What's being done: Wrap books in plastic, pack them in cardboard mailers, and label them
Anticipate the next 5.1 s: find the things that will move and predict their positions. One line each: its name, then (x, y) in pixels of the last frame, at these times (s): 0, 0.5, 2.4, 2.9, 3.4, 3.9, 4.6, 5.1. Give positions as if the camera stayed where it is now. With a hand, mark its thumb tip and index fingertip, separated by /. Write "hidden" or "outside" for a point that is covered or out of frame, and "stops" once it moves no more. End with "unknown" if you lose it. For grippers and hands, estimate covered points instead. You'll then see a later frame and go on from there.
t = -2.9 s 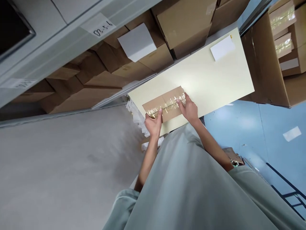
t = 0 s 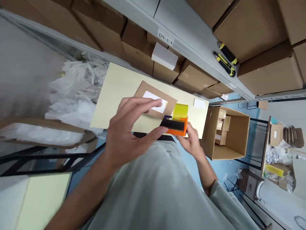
small brown cardboard mailer box: (155, 100) (155, 100) (149, 99) (159, 101) (162, 101) (143, 103) (142, 106) (141, 106)
orange and blue tape dispenser: (175, 121) (195, 138) (175, 125) (184, 128) (180, 104) (162, 120) (182, 119) (173, 97)
left hand: (168, 126)/(165, 104) (188, 152)/(192, 153) (160, 113)/(153, 108) (160, 117)/(154, 112) (162, 117)/(156, 112) (133, 105)/(132, 110) (128, 102)/(130, 109) (129, 103)/(129, 105)
right hand: (173, 132)/(174, 130) (196, 144)/(193, 143) (174, 131)/(174, 129) (184, 131)/(184, 132) (183, 107)/(182, 109) (169, 122)/(164, 123) (186, 121)/(182, 122) (181, 101)/(177, 100)

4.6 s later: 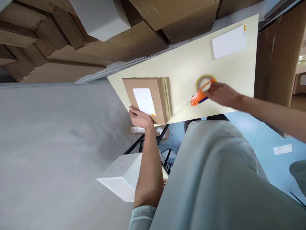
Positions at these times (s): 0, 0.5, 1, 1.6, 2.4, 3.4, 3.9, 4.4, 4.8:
small brown cardboard mailer box: (147, 100) (148, 100) (153, 98) (156, 98) (153, 107) (154, 107) (131, 126) (131, 126) (153, 108)
orange and blue tape dispenser: (203, 90) (175, 61) (187, 80) (209, 90) (191, 100) (182, 65) outside outside outside
left hand: (128, 108)/(138, 110) (129, 108)/(136, 107) (136, 88)/(129, 81) (158, 83)/(143, 70) (175, 107)/(172, 95) (176, 109)/(174, 94) unknown
right hand: (209, 93)/(204, 95) (184, 64)/(181, 64) (198, 86)/(193, 86) (217, 92)/(211, 89) (202, 100)/(196, 101) (168, 91)/(171, 82) unknown

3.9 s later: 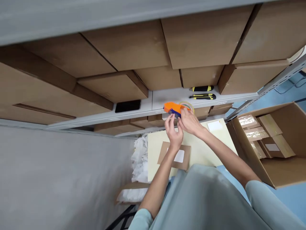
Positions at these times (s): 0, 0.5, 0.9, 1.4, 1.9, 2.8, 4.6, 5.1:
small brown cardboard mailer box: (175, 156) (175, 156) (175, 155) (176, 155) (180, 143) (182, 145) (190, 139) (191, 138)
orange and blue tape dispenser: (177, 110) (169, 96) (159, 100) hidden hidden hidden hidden hidden
left hand: (177, 124)/(174, 114) (166, 127)/(167, 130) (165, 145)/(164, 147) (167, 142)/(168, 145) (167, 147)/(168, 151) (173, 144)/(174, 144) (181, 137)/(179, 141) (211, 128)/(209, 125)
right hand: (179, 118)/(178, 112) (172, 105)/(173, 94) (194, 150)/(195, 149) (192, 141)/(189, 146) (195, 144)/(194, 144) (193, 139)/(193, 144) (203, 135)/(202, 133) (220, 123)/(219, 124)

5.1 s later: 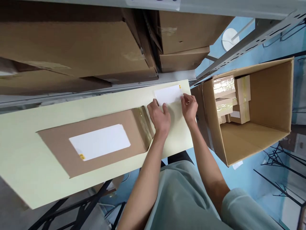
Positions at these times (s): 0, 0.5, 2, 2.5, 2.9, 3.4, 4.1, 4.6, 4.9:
white shipping label with yellow mark: (168, 95) (170, 91) (193, 88) (194, 89) (200, 88) (200, 132) hidden hidden hidden
left hand: (164, 105)/(159, 99) (158, 98)/(158, 100) (182, 98)/(182, 83) (183, 98)/(181, 82) (184, 99)/(181, 83) (172, 123)/(190, 116) unknown
right hand: (182, 95)/(182, 95) (180, 95)/(180, 94) (204, 82)/(203, 86) (207, 83)/(205, 87) (212, 82)/(211, 87) (191, 151)/(190, 147) unknown

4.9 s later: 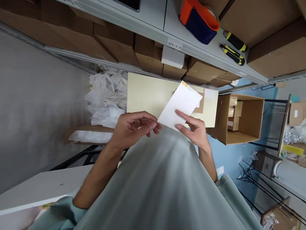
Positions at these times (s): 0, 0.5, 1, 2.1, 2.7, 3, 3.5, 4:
white shipping label with yellow mark: (180, 107) (153, 110) (130, 108) (170, 111) (186, 110) (199, 111) (213, 115) (212, 113)
left hand: (161, 122)/(157, 125) (141, 124)/(140, 127) (139, 125)/(138, 125) unknown
right hand: (174, 126)/(172, 112) (155, 125)/(156, 112) (140, 124)/(140, 124) (181, 119)/(181, 121) (183, 124)/(180, 127) (199, 124)/(198, 124) (218, 109)/(214, 111) (220, 117)/(220, 119)

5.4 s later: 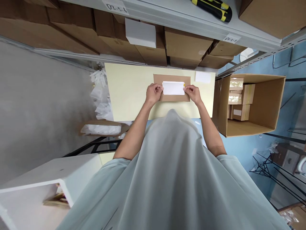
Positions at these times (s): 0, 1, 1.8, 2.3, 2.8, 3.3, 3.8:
left hand: (162, 89)/(162, 90) (162, 88)/(162, 90) (169, 88)/(163, 89) (165, 82)/(164, 82) (168, 90)/(166, 79) (166, 92)/(165, 82) unknown
right hand: (182, 88)/(184, 90) (182, 86)/(184, 90) (178, 86)/(183, 89) (179, 83)/(178, 81) (177, 88)/(180, 80) (182, 90)/(186, 83) (184, 101)/(193, 96)

